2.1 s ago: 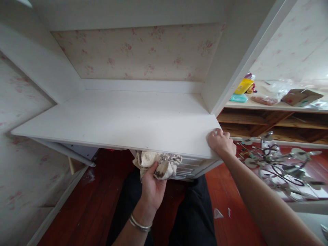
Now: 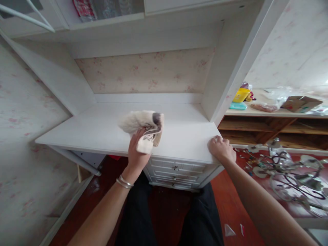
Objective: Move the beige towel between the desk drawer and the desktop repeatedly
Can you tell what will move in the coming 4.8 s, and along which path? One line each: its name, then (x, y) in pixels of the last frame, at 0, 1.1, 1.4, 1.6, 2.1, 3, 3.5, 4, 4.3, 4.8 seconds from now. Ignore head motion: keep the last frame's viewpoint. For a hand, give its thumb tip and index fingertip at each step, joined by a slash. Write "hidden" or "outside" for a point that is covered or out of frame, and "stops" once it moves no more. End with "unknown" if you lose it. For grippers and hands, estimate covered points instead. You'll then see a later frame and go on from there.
beige patterned towel: (143, 127) (153, 133) stops
left hand: (148, 145)/(150, 135) (131, 131)/(131, 131) (131, 134)/(132, 131) (130, 134)/(132, 131) (130, 134)/(132, 132) stops

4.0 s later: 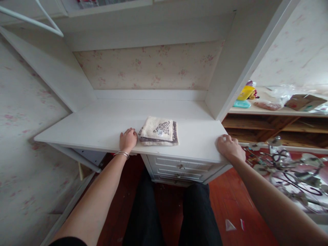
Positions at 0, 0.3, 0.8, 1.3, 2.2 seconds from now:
left hand: (134, 132)/(136, 130) (135, 132)/(137, 132) (135, 132)/(137, 132) (136, 131)/(136, 130) (186, 174)/(185, 165)

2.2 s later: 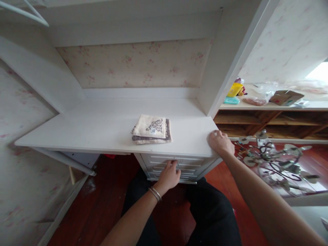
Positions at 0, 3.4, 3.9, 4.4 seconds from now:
beige patterned towel: (152, 129) (161, 169) (170, 171) (189, 172)
white-fronted wooden drawer: (175, 161) hidden hidden (182, 212)
right hand: (213, 132)/(214, 133) (158, 185)/(151, 169) (172, 179)/(163, 171) (195, 182)/(185, 176)

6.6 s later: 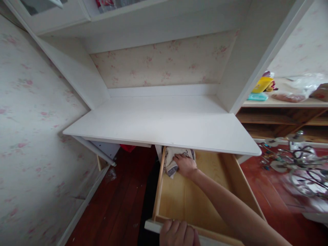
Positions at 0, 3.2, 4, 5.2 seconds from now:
beige patterned towel: (178, 160) (220, 174) (201, 212) (155, 218)
white-fronted wooden drawer: (202, 196) hidden (204, 198) (207, 203)
right hand: (179, 168)/(174, 160) (229, 176)/(225, 177) (203, 220)/(196, 215) outside/(137, 226)

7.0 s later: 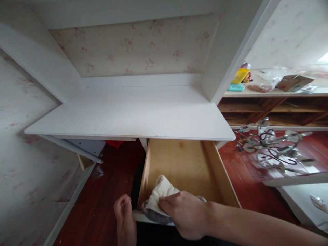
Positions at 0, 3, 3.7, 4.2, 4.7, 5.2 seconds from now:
beige patterned towel: (161, 200) (256, 189) (204, 161) (197, 153) (206, 147) (176, 146)
white-fronted wooden drawer: (184, 181) (181, 157) (177, 146) stops
left hand: (126, 198)/(126, 199) (160, 158)/(160, 150) (160, 133)/(161, 127) (146, 125)/(147, 122) stops
right hand: (178, 223)/(166, 217) (262, 187)/(248, 178) (203, 160)/(202, 153) (192, 148)/(195, 145) (202, 143)/(202, 138) (173, 142)/(173, 138)

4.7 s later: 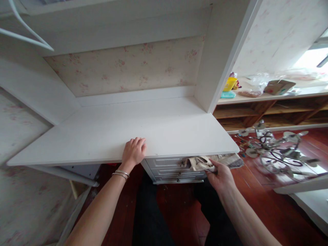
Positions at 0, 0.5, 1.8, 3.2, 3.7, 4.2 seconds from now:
beige patterned towel: (211, 163) (179, 166) (203, 167) (155, 133) stops
left hand: (145, 144)/(145, 140) (145, 144)/(145, 140) (144, 145)/(145, 140) (138, 144)/(139, 145) (146, 147)/(145, 138) (146, 146)/(147, 140)
right hand: (206, 159)/(205, 153) (175, 162)/(175, 156) (198, 166)/(197, 156) (168, 137)/(167, 140) (170, 130)/(165, 129) (159, 147)/(156, 145)

